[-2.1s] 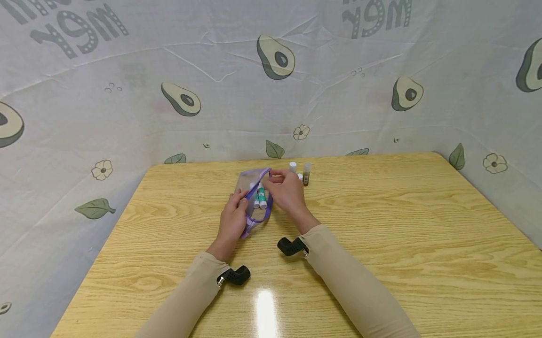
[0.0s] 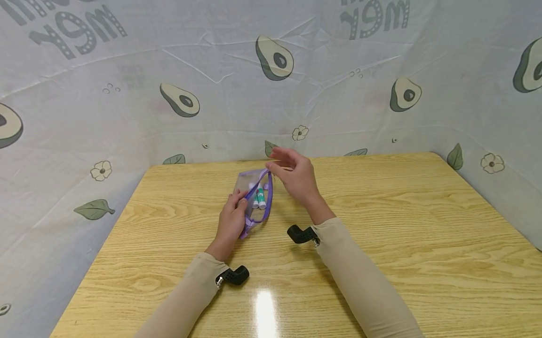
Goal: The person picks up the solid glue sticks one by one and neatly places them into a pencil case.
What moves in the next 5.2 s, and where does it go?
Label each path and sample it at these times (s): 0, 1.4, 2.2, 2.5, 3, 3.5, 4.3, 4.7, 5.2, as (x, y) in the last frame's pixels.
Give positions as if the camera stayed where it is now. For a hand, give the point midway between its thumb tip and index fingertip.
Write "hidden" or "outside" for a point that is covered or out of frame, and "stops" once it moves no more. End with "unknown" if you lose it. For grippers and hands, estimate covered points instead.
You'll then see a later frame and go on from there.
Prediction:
right hand: (274, 157) (305, 141) (315, 136) (311, 141) (305, 153) (301, 165) (299, 176) stops

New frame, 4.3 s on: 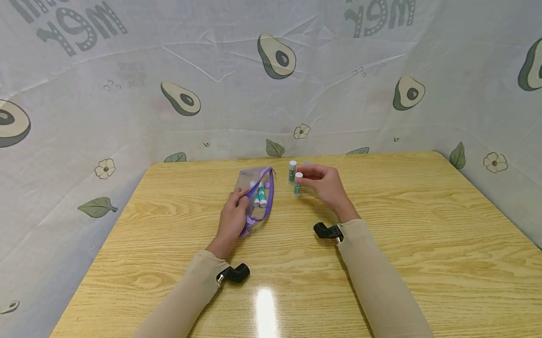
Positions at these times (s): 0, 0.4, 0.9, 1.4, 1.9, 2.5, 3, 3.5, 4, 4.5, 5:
green and white glue stick: (298, 184) (297, 184) (298, 183) (296, 183) (291, 184) (281, 181) (276, 183) (270, 186) (267, 188) (263, 193) (261, 196)
right hand: (301, 175) (302, 179) (302, 178) (301, 177) (295, 177) (287, 175) (282, 177) (276, 180) (273, 182) (270, 186) (269, 190)

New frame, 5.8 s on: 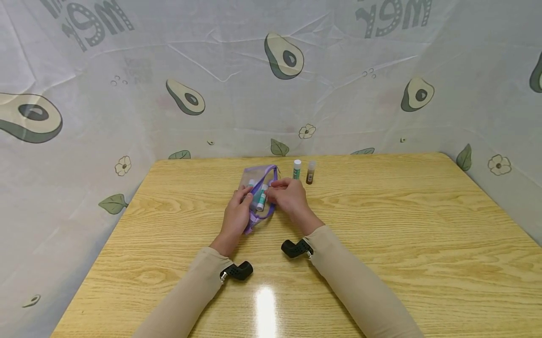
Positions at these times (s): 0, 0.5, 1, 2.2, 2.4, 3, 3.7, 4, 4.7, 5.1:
right hand: (273, 188) (272, 176) (275, 168) (290, 155) (295, 152) (310, 144) (322, 139) (322, 141) (318, 158) (315, 164)

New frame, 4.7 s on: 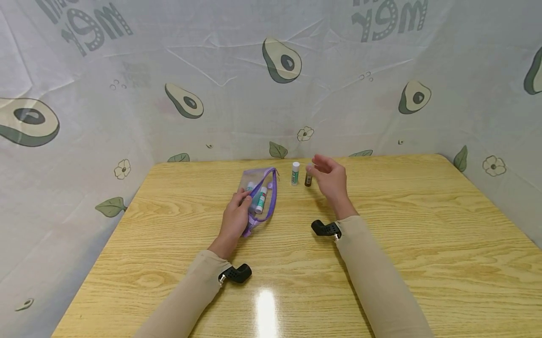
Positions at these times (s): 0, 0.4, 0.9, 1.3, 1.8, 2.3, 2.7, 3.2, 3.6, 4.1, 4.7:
brown glue stick with translucent cap: (308, 176) (309, 175) (309, 176) (309, 176) (309, 174) (312, 168) (313, 163) (313, 159) (313, 158) (309, 156) (297, 159)
right hand: (316, 160) (314, 166) (313, 171) (313, 172) (314, 171) (317, 165) (319, 159) (319, 153) (318, 152) (314, 150) (302, 154)

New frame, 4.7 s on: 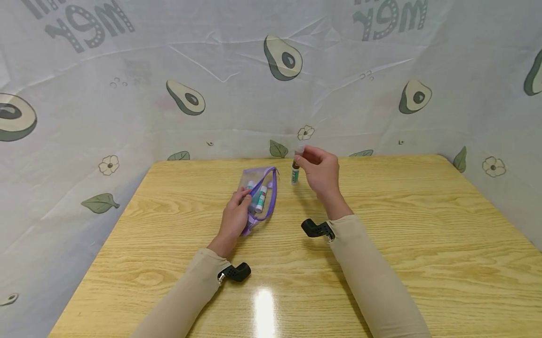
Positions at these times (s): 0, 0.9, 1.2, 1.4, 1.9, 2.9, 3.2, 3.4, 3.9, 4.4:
brown glue stick with translucent cap: (298, 158) (283, 164) (281, 166) (280, 167) (276, 173) (272, 185) (270, 190) stops
right hand: (303, 153) (286, 163) (284, 164) (283, 166) (280, 171) (276, 185) (274, 189) stops

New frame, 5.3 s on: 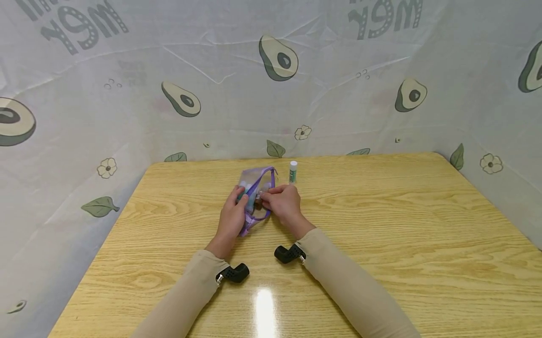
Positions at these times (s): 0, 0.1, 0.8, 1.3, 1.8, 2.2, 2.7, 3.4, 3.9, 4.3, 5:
right hand: (269, 193) (268, 194) (271, 192) (273, 182) (272, 175) (272, 168) (274, 163) (278, 156) (289, 150) (299, 146) (304, 143)

